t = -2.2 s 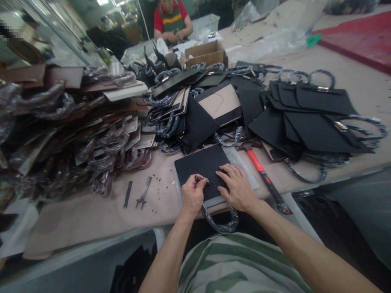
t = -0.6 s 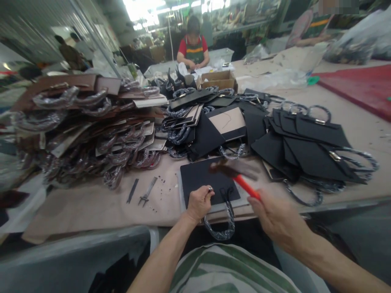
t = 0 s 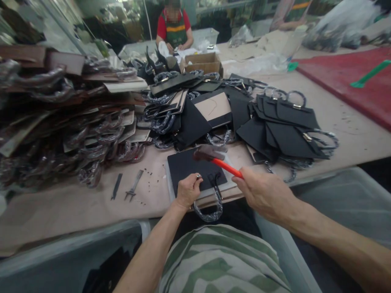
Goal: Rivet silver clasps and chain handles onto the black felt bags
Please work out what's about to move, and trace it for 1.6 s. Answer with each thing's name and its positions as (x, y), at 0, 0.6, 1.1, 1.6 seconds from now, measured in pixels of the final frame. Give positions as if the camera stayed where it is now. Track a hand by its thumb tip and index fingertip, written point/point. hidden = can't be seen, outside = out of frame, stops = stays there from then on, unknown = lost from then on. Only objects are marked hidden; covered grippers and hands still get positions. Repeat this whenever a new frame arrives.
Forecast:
red and black claw hammer: (239, 174) (250, 173) (248, 175) (248, 175)
slim silver hole punch: (199, 178) (199, 178) (192, 174) (155, 171)
left hand: (200, 179)/(202, 180) (201, 179)/(202, 180) (198, 173)/(197, 176) (161, 173)/(160, 175)
right hand: (233, 181)/(239, 186) (245, 170)/(245, 175) (222, 184)/(215, 176) (220, 183)/(214, 175)

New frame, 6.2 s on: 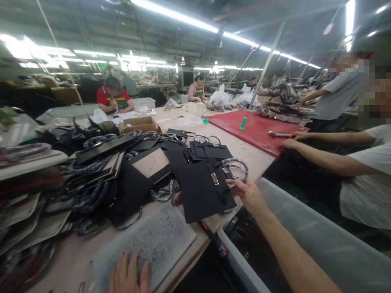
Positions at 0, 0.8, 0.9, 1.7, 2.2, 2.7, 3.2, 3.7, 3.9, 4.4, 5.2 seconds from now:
black bag with silver clasp: (205, 191) (149, 267) (153, 262) (154, 272) stops
silver two-pronged punch: hidden outside outside outside outside outside (64, 287) outside outside (96, 285) (101, 278)
left hand: (145, 262)/(140, 252) outside/(100, 286) outside/(95, 287) (126, 266)/(122, 254) outside outside (73, 283)/(75, 279) (97, 284)/(98, 280) (101, 281)/(101, 277) (110, 274)/(109, 271) (112, 271)/(114, 267)
right hand: (234, 180)/(234, 181) (156, 208)/(159, 204) (158, 204)/(159, 201) (151, 244)/(146, 239) (150, 243)/(147, 235) stops

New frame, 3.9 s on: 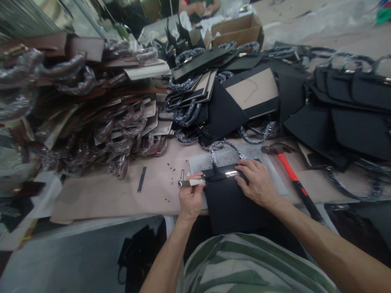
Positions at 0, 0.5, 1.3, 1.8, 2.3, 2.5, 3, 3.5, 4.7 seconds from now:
red and black claw hammer: (294, 178) (294, 178) (294, 178) (294, 178) (302, 184) (314, 186) (336, 169) (309, 178) (302, 185)
silver two-pronged punch: (192, 183) (199, 182) (202, 180) (206, 177) (209, 174) (210, 174) (209, 173) (210, 176) (248, 169)
left hand: (202, 182)/(202, 180) (207, 181)/(207, 179) (208, 180)/(211, 179) (211, 180)/(214, 178) (212, 180)/(215, 178) (212, 180)/(215, 178) (211, 180)/(215, 177) (212, 180)/(215, 178) (256, 171)/(255, 168)
right hand: (237, 176)/(235, 170) (237, 176)/(235, 170) (238, 175)/(235, 170) (246, 174)/(243, 167) (295, 180)/(299, 187) (298, 179)/(305, 185) (298, 185)/(306, 193) (290, 172)/(299, 184) (263, 178)/(260, 164)

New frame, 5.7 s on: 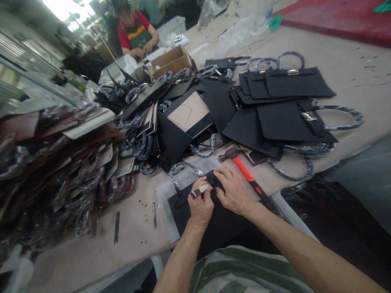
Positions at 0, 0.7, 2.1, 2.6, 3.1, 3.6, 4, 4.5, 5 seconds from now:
red and black claw hammer: (252, 181) (252, 181) (257, 187) (254, 206) (265, 181) (252, 180) stops
silver two-pronged punch: (201, 190) (203, 187) (208, 178) (211, 179) (210, 176) (209, 177) (157, 181) (140, 202) (140, 206)
left hand: (207, 186)/(209, 183) (208, 185)/(210, 181) (210, 184)/(213, 182) (211, 184)/(213, 183) (211, 183)/(213, 183) (213, 183)/(214, 182) (161, 179)/(167, 179) (143, 210)/(143, 209) (179, 199)/(179, 203)
right hand: (219, 187)/(213, 174) (220, 187)/(214, 175) (243, 183)/(250, 187) (246, 209)/(262, 216) (251, 185)/(263, 197) (221, 183)/(216, 172) (214, 187)/(208, 176) (212, 183)/(207, 181) (208, 179)/(210, 182)

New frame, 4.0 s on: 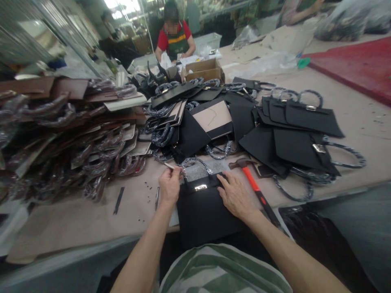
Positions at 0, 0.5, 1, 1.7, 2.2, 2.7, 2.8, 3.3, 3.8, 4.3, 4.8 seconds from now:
silver two-pronged punch: (172, 168) (147, 184) (146, 187) stops
flat black forked punch: (119, 200) (119, 200) (119, 200) (119, 200) (119, 200) (121, 189) (119, 194) (134, 189) (180, 188) (179, 191) (181, 193)
left hand: (178, 166)/(181, 168) (150, 191)/(149, 191) (186, 189)/(186, 193) (183, 188)/(185, 185) (144, 190)/(142, 188) (126, 189)/(124, 189) (123, 197)/(120, 196) (139, 187)/(136, 188) (186, 187)/(183, 186) (186, 188)/(184, 186) (188, 192)/(187, 189)
right hand: (221, 187)/(218, 176) (220, 183)/(216, 180) (218, 179)/(218, 181) stops

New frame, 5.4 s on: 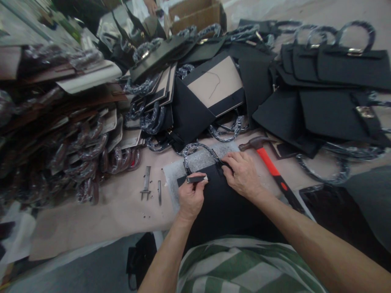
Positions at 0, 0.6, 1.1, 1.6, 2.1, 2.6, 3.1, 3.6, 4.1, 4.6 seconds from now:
flat black forked punch: (197, 179) (204, 178) (209, 178) (200, 179) (190, 185) (191, 183) (193, 180) (196, 183) (198, 183) (197, 180)

